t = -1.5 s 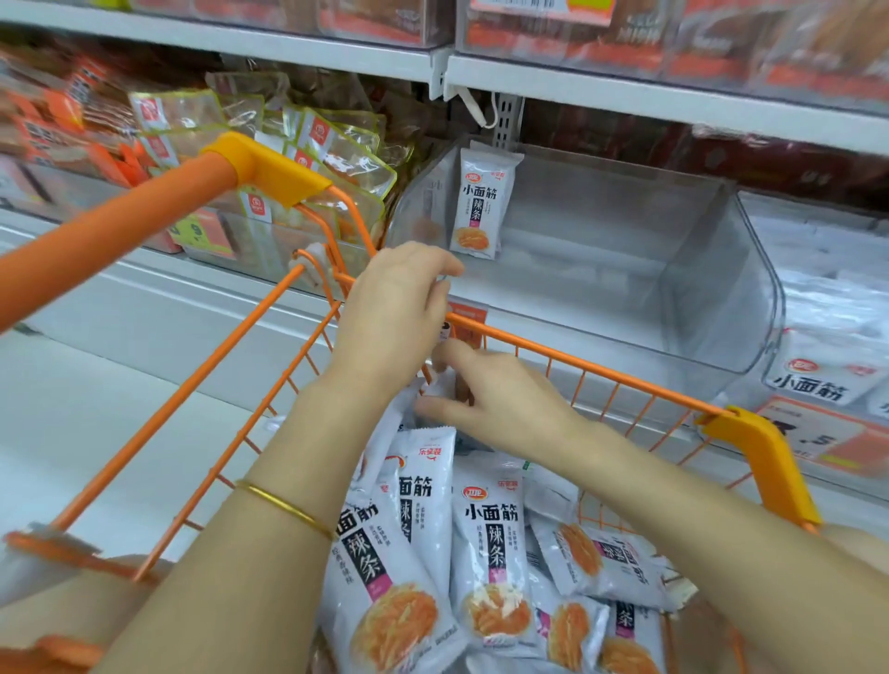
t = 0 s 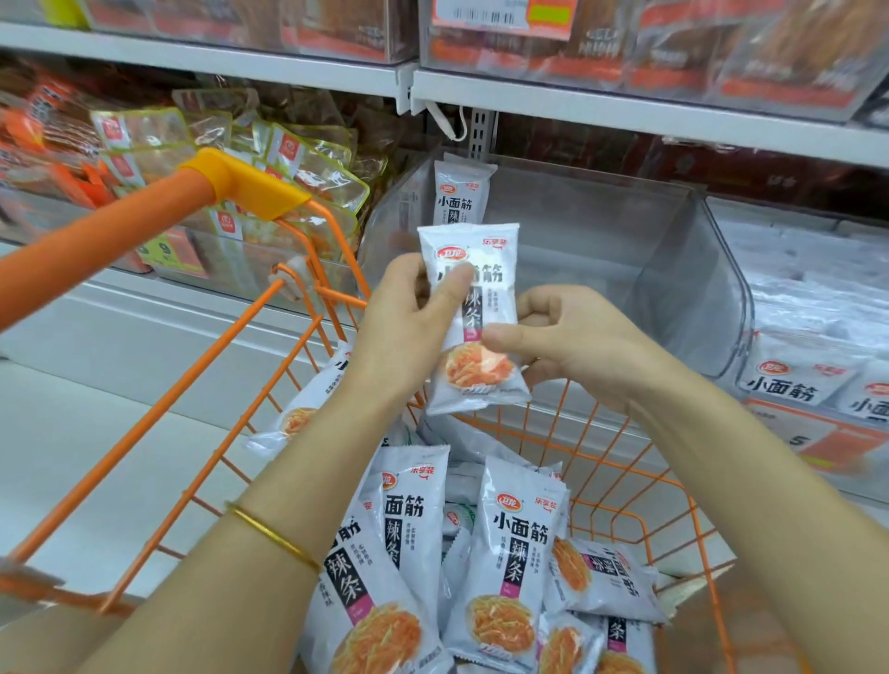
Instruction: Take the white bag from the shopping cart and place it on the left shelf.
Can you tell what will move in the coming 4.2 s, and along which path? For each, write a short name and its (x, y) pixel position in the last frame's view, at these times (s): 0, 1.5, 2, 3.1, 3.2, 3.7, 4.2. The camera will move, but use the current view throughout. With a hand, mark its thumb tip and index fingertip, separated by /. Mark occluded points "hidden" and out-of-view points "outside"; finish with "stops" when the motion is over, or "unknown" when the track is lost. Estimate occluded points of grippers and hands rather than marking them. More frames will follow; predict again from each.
white snack bag: (472, 317) (449, 203) stops
white snack bag: (510, 563) (510, 563) (518, 582) (481, 236) (461, 243) (450, 235) (447, 235)
left hand: (462, 265)/(458, 267) (467, 302)/(449, 313) (513, 315)/(502, 287) (462, 306)/(450, 308) (464, 307)/(452, 316) (461, 309)/(446, 325) (464, 299)/(450, 307)
right hand: (483, 336)/(491, 334) (471, 243)/(484, 232) (506, 507)/(533, 492) (468, 268)/(475, 251) (448, 272)/(456, 256) (444, 255)/(457, 252) (479, 261)/(491, 248)

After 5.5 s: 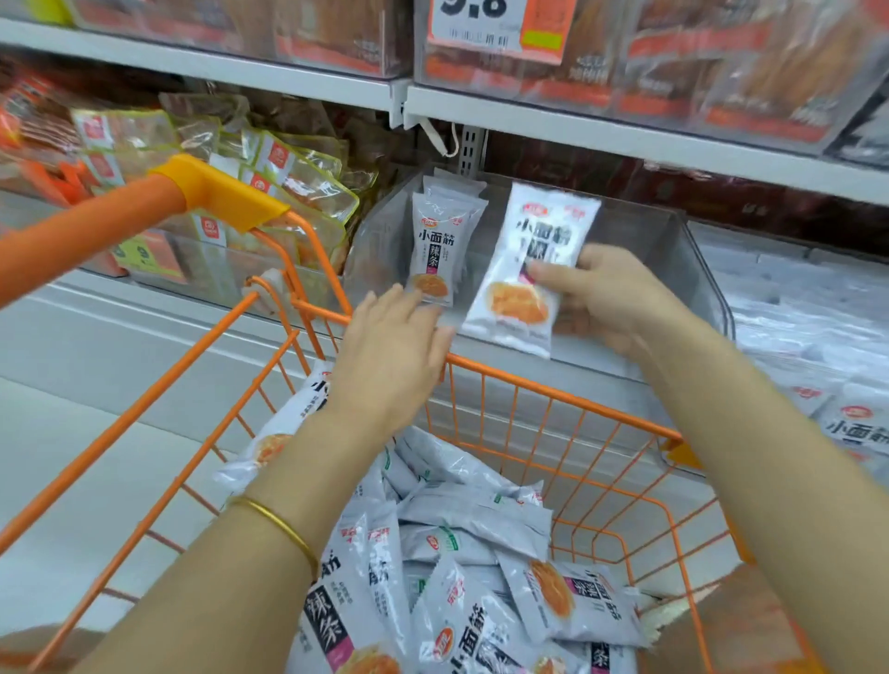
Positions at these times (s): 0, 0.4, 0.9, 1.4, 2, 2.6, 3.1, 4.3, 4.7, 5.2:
white snack bag: (531, 270) (441, 263) (433, 252) (426, 253) (426, 253) (426, 253) (426, 253) (426, 253) hidden hidden
white snack bag: (282, 431) (282, 431) (282, 431) (282, 431) (342, 447) (509, 330) (478, 249) (427, 265) stops
white snack bag: (476, 516) (476, 516) (476, 516) (476, 516) (476, 516) (476, 516) (476, 516) (476, 516) (456, 521) (514, 488)
left hand: (445, 317)/(436, 326) (449, 330)/(430, 327) (448, 329)/(430, 332) (438, 318)/(432, 311) (326, 310)/(352, 281) (371, 273)/(396, 245) (431, 327)/(424, 321) (433, 323)/(425, 320) (452, 331)/(450, 316) (501, 342)/(487, 365)
right hand: (522, 274)/(521, 272) (426, 280)/(439, 266) (426, 269)/(445, 270) (482, 259)/(492, 245) (328, 418)/(352, 440) (502, 308)/(488, 315) (453, 269)/(469, 257) (470, 283)/(482, 281) (466, 555)/(478, 500) (520, 427)/(513, 414)

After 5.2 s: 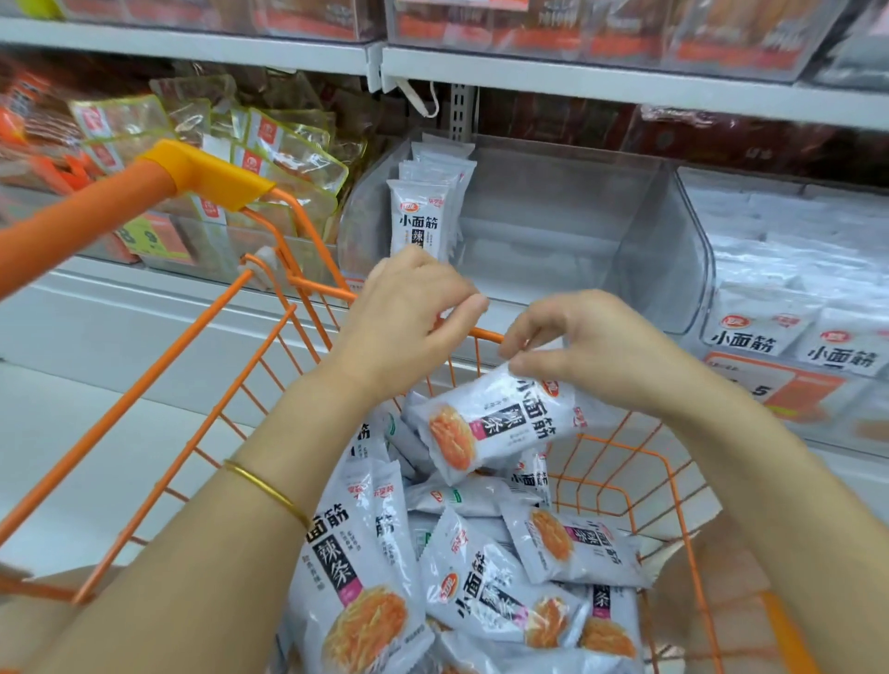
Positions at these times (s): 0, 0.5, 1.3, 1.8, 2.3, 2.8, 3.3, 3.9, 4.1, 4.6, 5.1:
white snack bag: (497, 417) (506, 354) (495, 244) (416, 229) (406, 226) stops
white snack bag: (444, 410) (444, 410) (444, 410) (444, 410) (444, 410) (456, 429) (473, 376) (415, 253) (435, 252) (445, 202) (406, 239)
left hand: (482, 288)/(474, 315) (518, 305)/(474, 346) (423, 246)/(428, 283) (433, 297)/(415, 287) (433, 295)/(413, 285) (455, 297)/(447, 273) (427, 253)/(425, 251) (433, 255)/(418, 246) (427, 246)/(434, 229) (436, 286)/(414, 261) (433, 291)/(412, 256)
right hand: (506, 368)/(498, 356) (517, 274)/(541, 265) (481, 256)/(480, 267) (423, 270)/(422, 258) (421, 249)/(444, 233) (501, 445)/(491, 426) (502, 364)/(509, 357) (440, 284)/(464, 283) (450, 232)/(459, 237) (442, 233)/(448, 213) (405, 272)/(425, 260)

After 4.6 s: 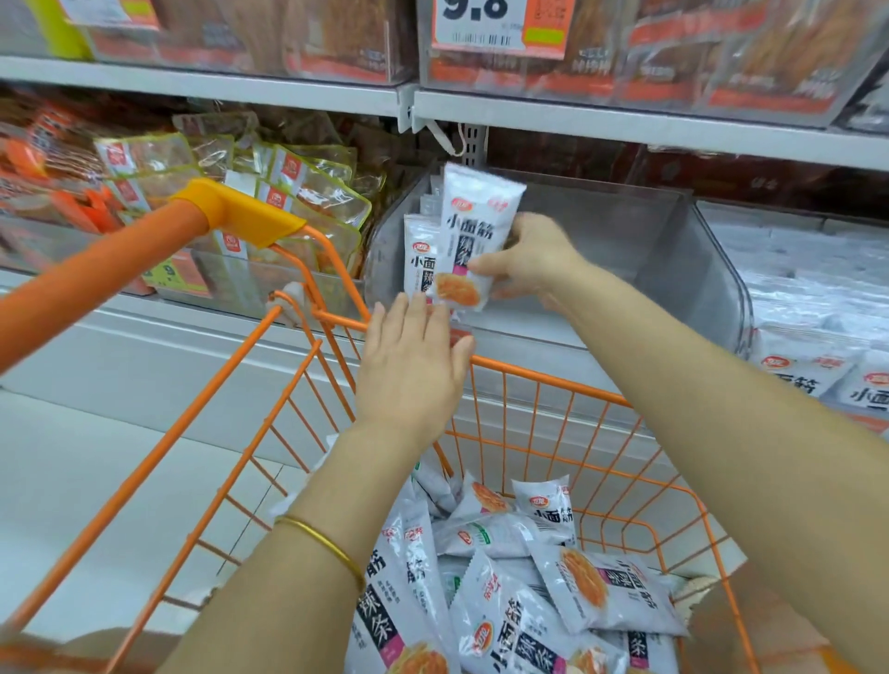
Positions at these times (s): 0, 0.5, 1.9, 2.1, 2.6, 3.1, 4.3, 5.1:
white snack bag: (472, 239) (429, 274) (436, 268) (436, 268) (436, 268) (436, 268) (436, 268) hidden
white snack bag: (607, 588) (607, 588) (637, 642) (640, 646) (589, 563) (579, 336) (417, 278) (417, 272)
left hand: (467, 326)/(440, 297) (467, 332)/(438, 293) (495, 338)/(509, 306) (497, 336)/(510, 307) (508, 327)/(515, 306) (522, 330)/(495, 295) (463, 337)/(433, 307) (376, 296)/(398, 262)
right hand: (469, 269)/(474, 249) (427, 306)/(448, 295) (598, 632)/(602, 590) (594, 610)/(575, 569) (551, 513)/(562, 497) (625, 321)/(637, 336) (434, 304)/(446, 298) (436, 476)/(377, 443)

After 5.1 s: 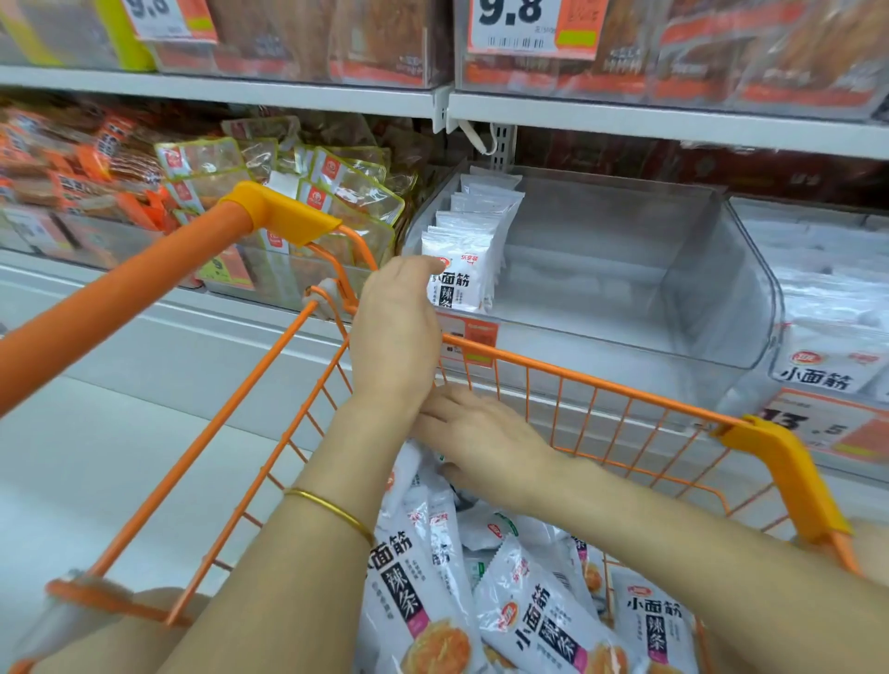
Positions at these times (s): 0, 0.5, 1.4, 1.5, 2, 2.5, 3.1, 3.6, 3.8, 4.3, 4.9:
white snack bag: hidden (498, 365) (530, 205) (483, 233) (443, 276) stops
white snack bag: hidden (488, 570) (488, 570) (488, 570) (488, 570) (488, 570) (495, 605) (560, 468) (574, 400) (600, 237) (541, 223)
left hand: (411, 288)/(432, 256) (457, 259)/(464, 252) (473, 324)/(449, 327) (476, 323)/(452, 329) (472, 326)/(452, 326) (469, 327)/(452, 321) (512, 334)/(520, 320) (545, 310)/(543, 310) (582, 319)/(573, 307) (549, 296)/(538, 296) (551, 319)/(537, 324)
right hand: (463, 460)/(408, 428) (515, 303)/(506, 317) (516, 237)/(526, 217) (479, 262)/(490, 236) (452, 306)/(462, 302) (463, 307)/(471, 311) (478, 538)/(481, 485) (553, 420)/(573, 394) (584, 347)/(599, 334) (584, 254)/(591, 243) (545, 232)/(569, 222)

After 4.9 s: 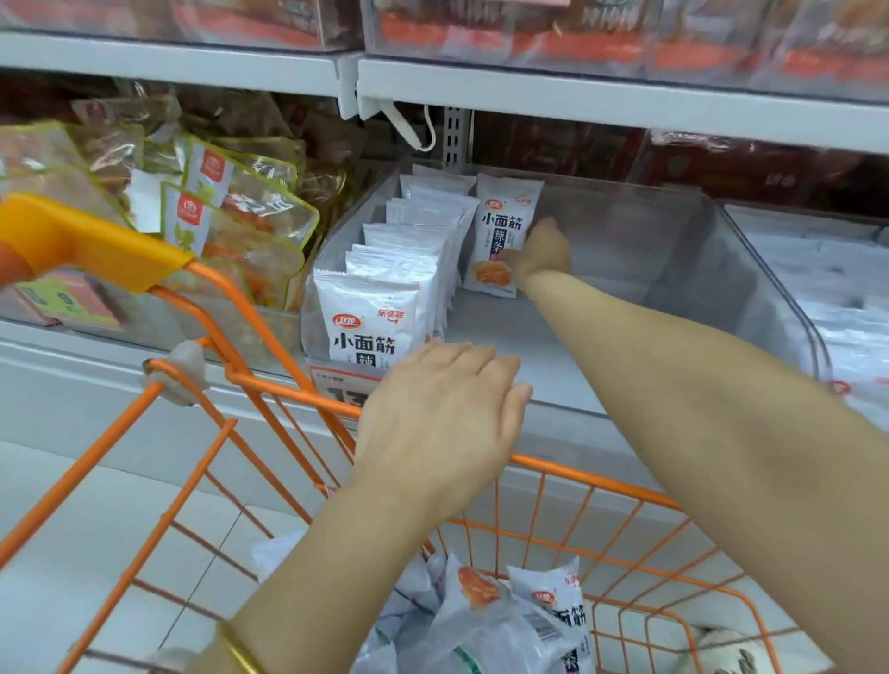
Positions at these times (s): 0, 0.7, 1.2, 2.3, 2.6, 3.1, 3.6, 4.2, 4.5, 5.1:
white snack bag: (497, 642) (497, 642) (476, 658) (573, 574) (546, 463) (560, 270) (505, 252) (488, 245) stops
left hand: (515, 381)/(498, 378) (529, 369)/(509, 353) (493, 443)/(510, 402) (604, 518)/(557, 550) (495, 436)/(473, 391) (502, 366)/(501, 353) (500, 391)/(494, 375) stops
right hand: (506, 245)/(535, 232) (548, 253)/(549, 243) (542, 666)/(466, 594) (604, 444)/(598, 458) (625, 408)/(619, 414) (546, 299)/(552, 293) (479, 279)/(500, 267) (489, 281)/(508, 268) (485, 286)/(499, 287) (482, 285)/(501, 282)

